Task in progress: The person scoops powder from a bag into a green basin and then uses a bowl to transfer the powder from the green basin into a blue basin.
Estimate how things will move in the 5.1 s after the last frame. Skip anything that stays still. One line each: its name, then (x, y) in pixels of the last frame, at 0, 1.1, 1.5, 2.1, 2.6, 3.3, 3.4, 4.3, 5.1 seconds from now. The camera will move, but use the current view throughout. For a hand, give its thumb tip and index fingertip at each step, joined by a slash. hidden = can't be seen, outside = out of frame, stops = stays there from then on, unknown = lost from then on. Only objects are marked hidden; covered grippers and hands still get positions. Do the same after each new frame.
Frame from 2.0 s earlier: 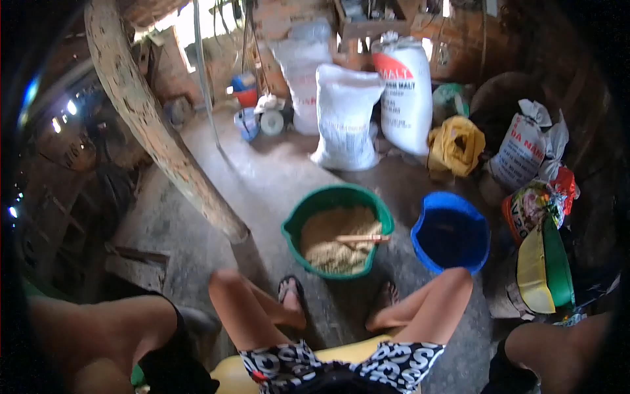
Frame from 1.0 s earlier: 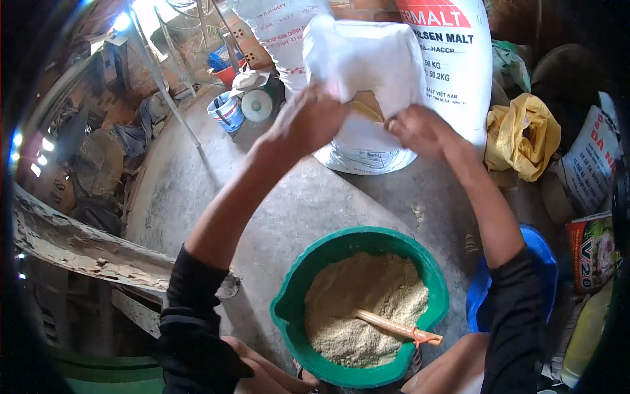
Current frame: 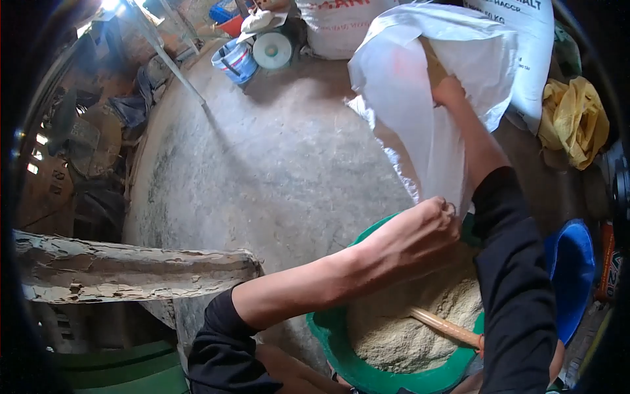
white woven sack with plastic liner: (423, 103) (442, 104) (462, 146) (452, 163) stops
blue and yellow bowl: (434, 64) (448, 46) (540, 173) (563, 278) (598, 243) (543, 277) (560, 267) hidden hidden
wooden stick with orange loop: (448, 329) (448, 329) (448, 329) (465, 338) (444, 260) (421, 268) (424, 285) (560, 237) (558, 249)
left hand: (433, 238)/(431, 231) (405, 205)/(414, 199) (443, 231)/(462, 223) (456, 342)/(465, 328) (477, 314)/(463, 311) (443, 311)/(434, 308) (448, 322)/(443, 319) (577, 233)/(571, 216) (565, 238)/(562, 218)
right hand: (427, 88)/(448, 81) (482, 40)/(453, 15) (564, 132)/(569, 77) (565, 319)/(573, 306) unknown

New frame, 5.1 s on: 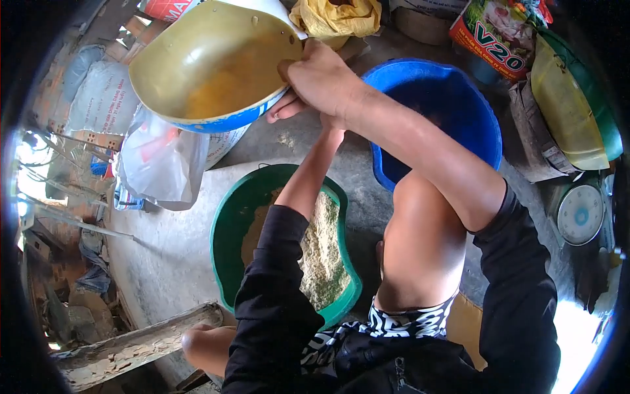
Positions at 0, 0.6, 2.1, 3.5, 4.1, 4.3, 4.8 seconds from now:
blue and yellow bowl: (217, 67) (160, 115) (268, 230) (263, 251) (313, 135) (392, 104) (441, 128)
left hand: (353, 97)/(339, 90) (331, 146)/(321, 132) (257, 252)/(243, 220) (233, 231)/(236, 231) (257, 116)/(263, 106) (343, 81)/(347, 71) (411, 139)/(415, 109)
right hand: (280, 67)/(284, 68) (216, 105)/(231, 98) (302, 220)/(270, 206) (296, 232)/(295, 235) (372, 108)/(364, 105) (452, 97)/(437, 77) (479, 149)/(464, 122)

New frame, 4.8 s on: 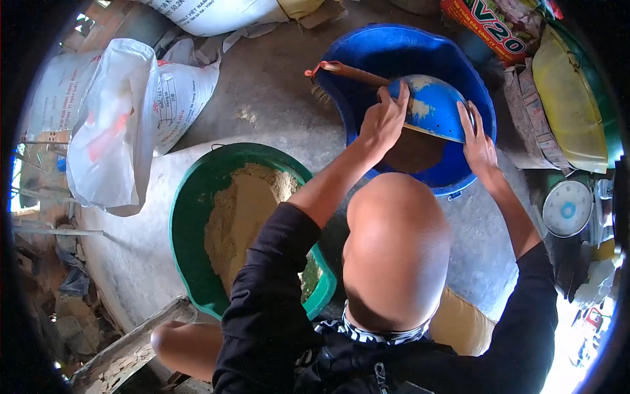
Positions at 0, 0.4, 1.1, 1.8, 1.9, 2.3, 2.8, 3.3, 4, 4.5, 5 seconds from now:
blue and yellow bowl: (431, 106) (443, 80) (190, 139) (240, 183) (246, 187) (251, 200) (259, 207) (234, 193) (430, 87) (431, 108) (432, 42)
left hand: (393, 117)/(400, 82) (391, 92)/(411, 54) (159, 173)/(142, 138) (238, 219)/(213, 192) (242, 222)/(218, 195) (237, 234)/(226, 203) (223, 204)/(225, 198) (187, 183)/(190, 187) (377, 54)/(379, 35) (378, 108)/(393, 78) (326, 51)/(338, 6)
right hand: (473, 135)/(460, 103) (489, 116)/(480, 88) (271, 123)/(223, 93) (280, 165)/(233, 163) (279, 176)/(238, 168) (278, 193)/(253, 173) (290, 181)/(274, 164) (278, 172)/(272, 162) (484, 107)/(486, 101) (473, 141)/(478, 108) (489, 81)/(513, 51)

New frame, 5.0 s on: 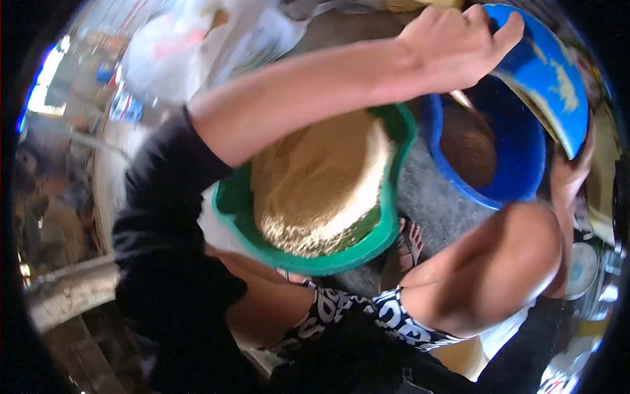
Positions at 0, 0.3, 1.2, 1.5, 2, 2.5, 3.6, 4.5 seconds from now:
blue and yellow bowl: (539, 79) (367, 95) (291, 174) (282, 194) (291, 211) (285, 181) (501, 117) (497, 77)
left hand: (473, 45)/(496, 20) (294, 83)/(291, 82) (252, 164)/(268, 134) (248, 187)/(262, 156) (260, 182)/(263, 177) (254, 156)/(253, 157) (457, 89)/(458, 70) (404, 49)/(410, 6)
right hand: (562, 127)/(585, 111) (457, 83)/(435, 48) (340, 187)/(330, 148) (337, 216)/(339, 198) (326, 202)/(325, 187) (333, 177)/(330, 181) (537, 156)/(548, 125) (591, 162)/(577, 102)

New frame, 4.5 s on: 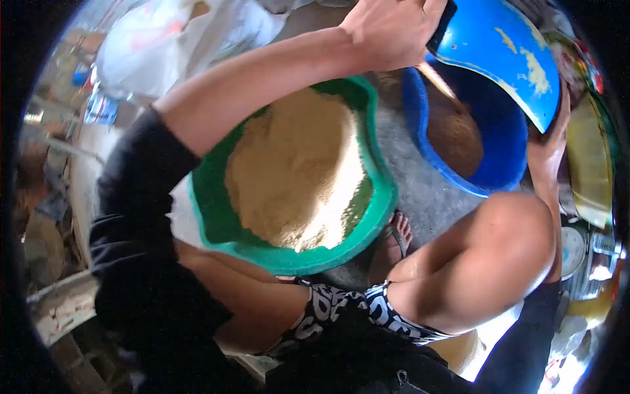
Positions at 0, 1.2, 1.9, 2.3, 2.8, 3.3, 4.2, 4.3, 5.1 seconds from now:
blue and yellow bowl: (497, 61) (274, 113) (284, 151) (278, 169) (277, 140) (370, 115) (561, 109) (550, 104) (429, 50)
green plastic basin: (293, 175) (293, 175) (293, 175) (293, 175) (293, 175) (293, 175) (293, 175) (293, 175) (295, 162)
left hand: (417, 30)/outside (237, 141)/(234, 115) (248, 169)/(247, 136) (234, 154)/(237, 137) (228, 101)/(239, 93) unknown
right hand: (579, 136)/(563, 86) (323, 100)/(287, 96) (337, 148)/(305, 114) (322, 146)/(320, 146) (336, 125)/(335, 135) unknown

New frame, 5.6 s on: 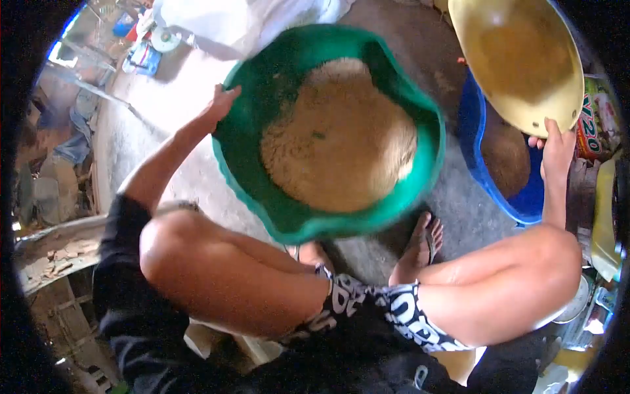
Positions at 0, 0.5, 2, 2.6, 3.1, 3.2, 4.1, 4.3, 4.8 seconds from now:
blue and yellow bowl: (518, 61) (474, 64) (407, 84) (383, 112) (314, 77) (315, 82) (333, 145) (343, 122) (437, 95)
green plastic basin: (329, 133) (334, 149) (341, 126) (340, 141) stops
left hand: (237, 87)/(229, 91) (236, 157)/(233, 161) (246, 129)/(240, 116) (322, 102)/(311, 81) (274, 99)/(293, 68) (275, 103)/(303, 77) (286, 136)/(303, 104) (290, 99)/(309, 83) (389, 43)/(404, 40)
right hand: (546, 118)/(538, 114) (506, 115)/(499, 113) (463, 71)/(456, 63) (432, 90)/(431, 71) (369, 92)/(355, 64) (369, 94)/(352, 69) (376, 117)/(358, 106) (387, 90)/(377, 87) (498, 94)/(491, 93)

